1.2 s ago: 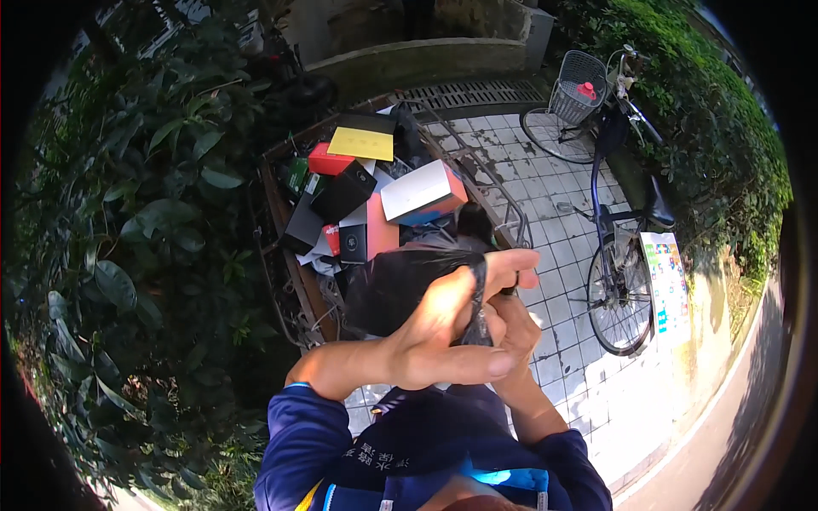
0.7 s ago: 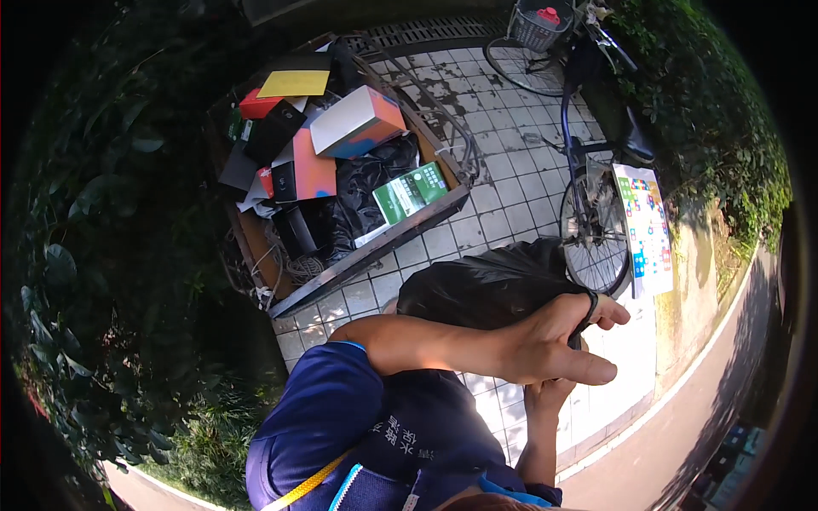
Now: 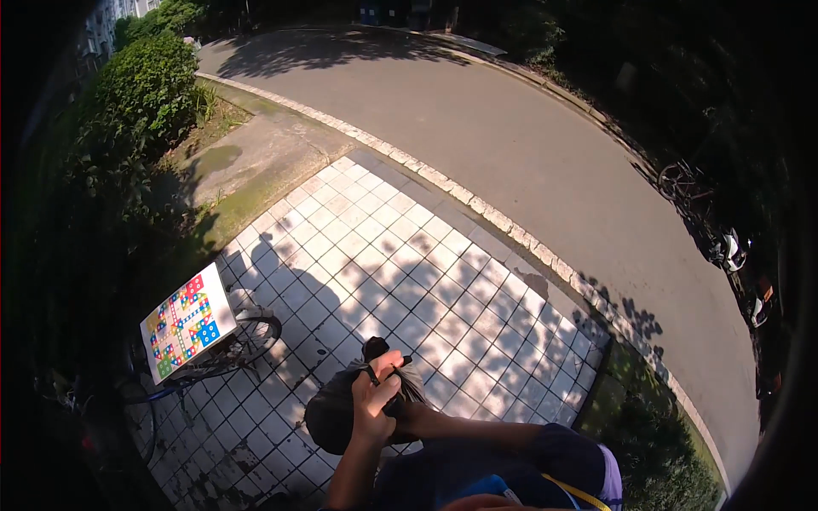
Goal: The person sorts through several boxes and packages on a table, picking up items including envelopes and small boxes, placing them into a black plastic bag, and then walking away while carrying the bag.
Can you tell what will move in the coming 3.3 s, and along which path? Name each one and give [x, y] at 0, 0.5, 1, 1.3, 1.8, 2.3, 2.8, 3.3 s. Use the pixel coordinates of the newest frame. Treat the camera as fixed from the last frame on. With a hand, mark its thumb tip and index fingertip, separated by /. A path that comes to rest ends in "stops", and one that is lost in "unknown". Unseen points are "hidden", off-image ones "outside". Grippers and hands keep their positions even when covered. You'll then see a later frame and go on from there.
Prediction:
black plastic bag: [350, 409] [439, 283] [399, 210] [373, 205] [347, 186] [379, 133] [388, 102] [390, 87]
left hand: [392, 382]/[394, 355] [430, 255]/[434, 248] [399, 205]/[396, 204] [367, 195]/[366, 199] [330, 176]/[328, 177] [363, 128]/[363, 132] [377, 98]/[376, 101] [378, 83]/[377, 86]
right hand: [387, 428]/[379, 420] [395, 308]/[388, 307] [527, 313]/[525, 321] [515, 312]/[513, 318] [466, 155]/[464, 160] [483, 157]/[482, 157] [439, 74]/[438, 77] [466, 95]/[464, 96]

